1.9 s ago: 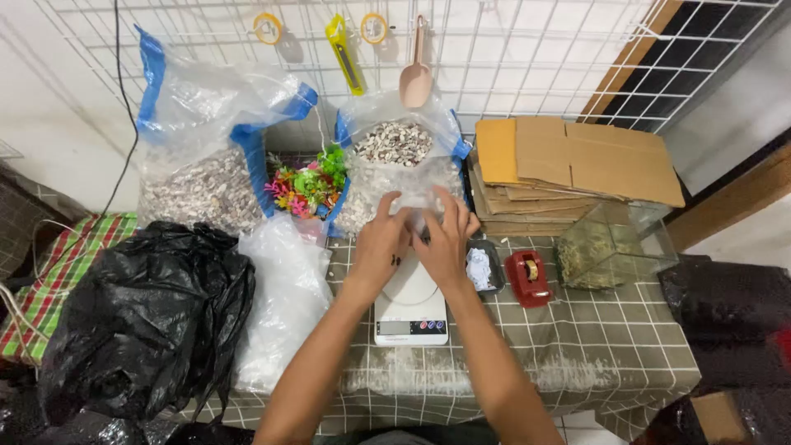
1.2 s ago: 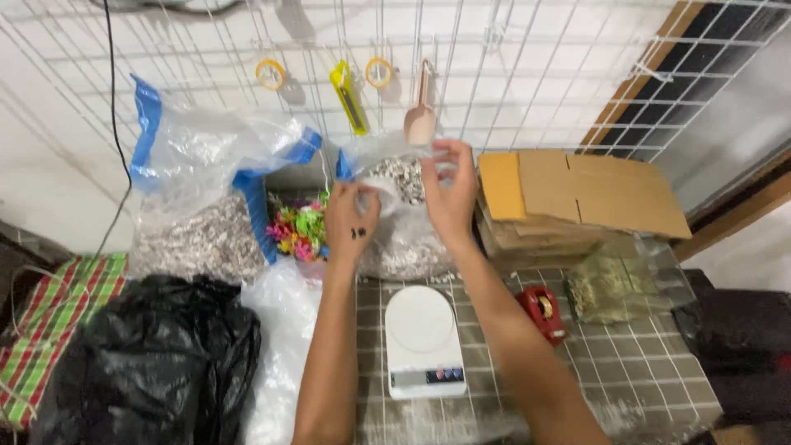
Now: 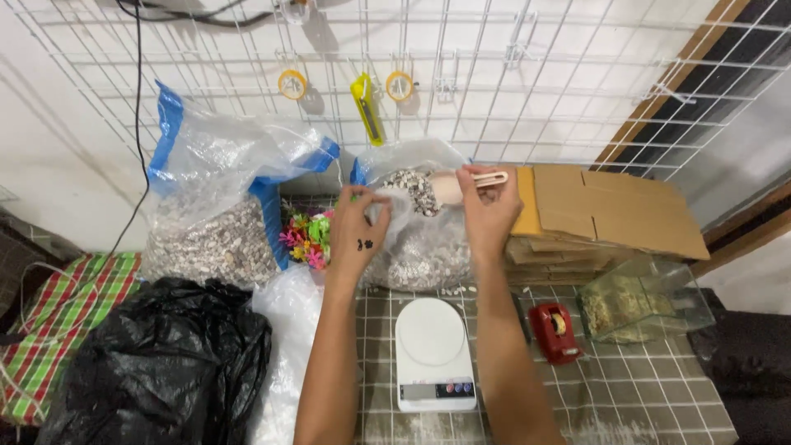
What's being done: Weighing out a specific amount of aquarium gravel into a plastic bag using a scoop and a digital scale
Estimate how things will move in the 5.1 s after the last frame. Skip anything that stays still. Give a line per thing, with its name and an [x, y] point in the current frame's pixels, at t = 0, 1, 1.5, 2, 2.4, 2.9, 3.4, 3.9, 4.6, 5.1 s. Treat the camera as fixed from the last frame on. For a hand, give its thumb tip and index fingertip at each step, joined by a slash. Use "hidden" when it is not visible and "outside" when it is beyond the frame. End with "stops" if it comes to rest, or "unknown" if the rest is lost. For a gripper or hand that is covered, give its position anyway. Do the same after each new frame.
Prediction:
small clear plastic bag: [392, 213] [403, 217] [395, 212] [401, 212] [402, 206] [407, 212] [414, 221] [411, 218] [404, 208] [390, 202]
pale pink plastic scoop: [455, 185] [451, 202] [450, 201] [448, 202] [462, 196] [467, 188] [443, 199] [430, 200] [458, 189] [448, 200]
left hand: [384, 205]/[385, 203] [400, 210]/[397, 210] [386, 211]/[389, 196] [399, 213]/[392, 190] [397, 206]/[389, 185] [407, 212]/[399, 188] [412, 220]/[408, 193] [407, 212]/[400, 188] [399, 211]/[391, 187] [386, 201]/[378, 177]
right hand: [459, 170]/[479, 176] [445, 197]/[447, 200] [446, 193]/[448, 206] [475, 195]/[456, 199] [493, 188]/[473, 194] [499, 182]/[483, 183] [465, 183]/[449, 195] [435, 192]/[432, 202] [472, 182]/[463, 190] [449, 194]/[440, 198]

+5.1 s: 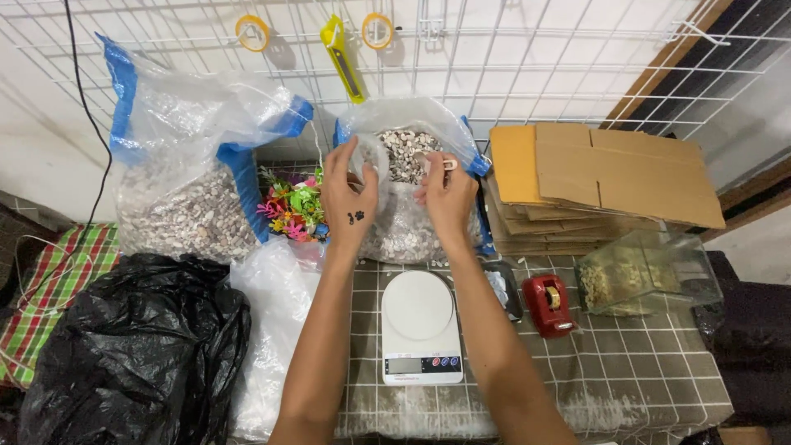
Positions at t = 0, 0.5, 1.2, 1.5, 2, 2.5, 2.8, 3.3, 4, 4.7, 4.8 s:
small clear plastic bag: [370, 167] [377, 168] [384, 178] [380, 172] [375, 171] [379, 171] [379, 173] [379, 182] [379, 175] stops
pale pink plastic scoop: [435, 164] [449, 156] [407, 159] [427, 143] [420, 158] [431, 156] [443, 145] [388, 160] [439, 162] [426, 163] [428, 161]
left hand: [364, 166]/[355, 139] [364, 171]/[362, 141] [361, 169]/[367, 140] [363, 171]/[365, 141] [362, 168]/[352, 145] [377, 172]/[368, 153] [357, 162]/[366, 146] [359, 163]/[370, 148] [357, 177]/[369, 164] [371, 173]/[368, 154] [372, 173]/[367, 153]
right hand: [435, 157]/[425, 162] [478, 150]/[461, 151] [426, 154]/[413, 149] [440, 147]/[428, 142] [437, 154]/[422, 152] [462, 150]/[443, 150] [482, 139]/[460, 140] [385, 173]/[375, 159] [453, 152]/[452, 163] [451, 152]/[435, 156] [457, 151]/[440, 155]

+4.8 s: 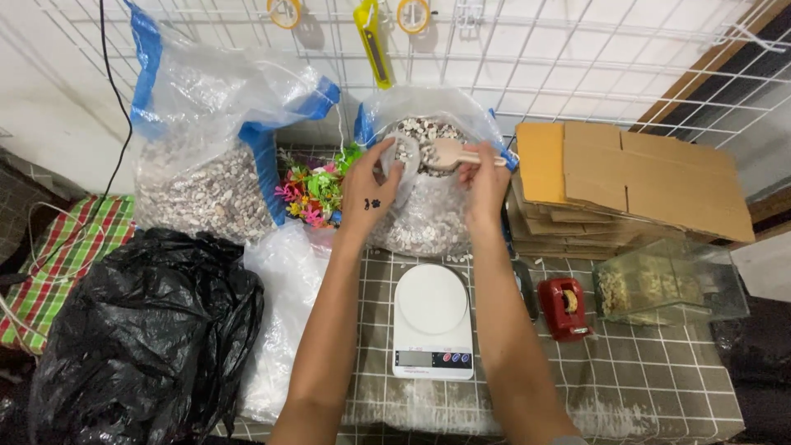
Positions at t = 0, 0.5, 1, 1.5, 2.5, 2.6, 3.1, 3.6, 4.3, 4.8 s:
pale pink plastic scoop: [452, 153] [464, 136] [428, 146] [429, 132] [452, 157] [450, 160] [461, 146] [429, 151] [476, 134] [459, 155]
left hand: [396, 162]/[392, 140] [398, 159]/[395, 137] [393, 156]/[390, 133] [374, 153]/[378, 130] [382, 163]/[379, 128] [386, 166]/[384, 128] [391, 163]/[392, 132] [385, 151]/[390, 127] [404, 166]/[385, 125] [384, 168]/[382, 119]
right hand: [484, 145]/[465, 148] [513, 124]/[484, 133] [433, 148]/[432, 142] [445, 154]/[438, 140] [484, 140]/[466, 154] [482, 139]/[464, 151] [500, 141]/[480, 146] [443, 143]/[433, 149] [482, 144]/[478, 135] [462, 148]/[457, 160]

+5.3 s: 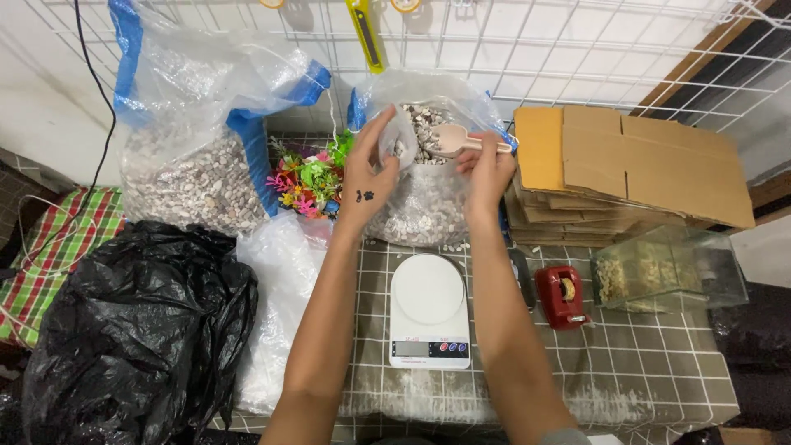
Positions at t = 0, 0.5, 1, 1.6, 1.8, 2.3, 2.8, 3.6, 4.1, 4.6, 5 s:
pale pink plastic scoop: [455, 140] [452, 129] [416, 139] [418, 135] [434, 118] [434, 128] [442, 141] [430, 137] [418, 139] [414, 137] [414, 132]
left hand: [387, 158]/[393, 102] [379, 146]/[381, 114] [377, 142]/[382, 112] [377, 141]/[377, 114] [373, 141]/[376, 112] [381, 144]/[379, 121] [386, 146]/[386, 124] [381, 170]/[390, 111] [401, 170]/[389, 107] [407, 168]/[387, 104] [408, 167]/[388, 151]
right hand: [486, 135]/[469, 136] [499, 115]/[474, 123] [430, 134]/[422, 145] [420, 145]/[416, 142] [449, 131]/[441, 122] [441, 141]/[433, 129] [476, 129]/[456, 134] [467, 125]/[444, 129] [439, 132]/[423, 135] [420, 133]/[411, 136] [422, 134]/[413, 131]

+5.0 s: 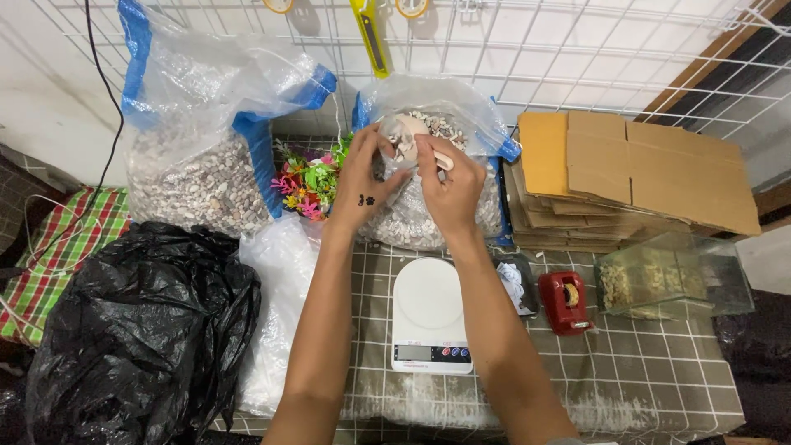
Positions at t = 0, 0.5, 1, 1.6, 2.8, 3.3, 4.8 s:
small clear plastic bag: [399, 148] [397, 150] [393, 152] [369, 155] [363, 153] [371, 150] [403, 165]
pale pink plastic scoop: [417, 138] [428, 122] [450, 126] [431, 123] [423, 145] [403, 141] [460, 127]
left hand: [410, 172]/[390, 156] [409, 170]/[386, 162] [399, 165]/[382, 163] [365, 138]/[357, 146] [352, 129]/[348, 142] [365, 129]/[357, 144] [385, 139]/[382, 128]
right hand: [424, 140]/[415, 137] [438, 144]/[432, 126] [454, 140]/[451, 125] [437, 141]/[438, 120] [429, 152]/[421, 149] [407, 154]/[405, 140] [503, 121]/[486, 132]

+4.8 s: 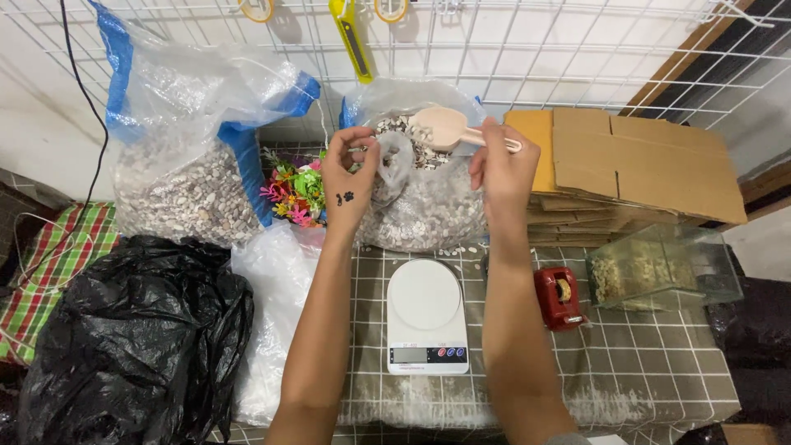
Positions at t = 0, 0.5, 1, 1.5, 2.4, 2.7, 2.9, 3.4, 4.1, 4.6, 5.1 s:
small clear plastic bag: [391, 169] [389, 173] [385, 170] [401, 189] [434, 249] [460, 244] [459, 247] [461, 237] [450, 255] [446, 265] [428, 295]
pale pink plastic scoop: [447, 129] [407, 149] [420, 138] stops
left hand: [371, 144]/[368, 133] [368, 139]/[367, 132] [355, 143]/[360, 130] [388, 151]/[386, 121] [410, 201]/[420, 196] [442, 324]/[434, 275] [455, 363]/[446, 291] [444, 362]/[433, 280] [419, 267]/[423, 253] [394, 258]/[409, 240] [393, 278]/[403, 248]
right hand: [488, 122]/[471, 133] [416, 149]/[410, 154] [429, 164]/[422, 147] [417, 181]/[405, 165] [440, 231]/[443, 226] [456, 225]/[466, 221] [457, 223]/[470, 218] [476, 216]/[492, 206] [470, 238]/[474, 227] [485, 237]/[478, 234] [434, 262]/[427, 259]

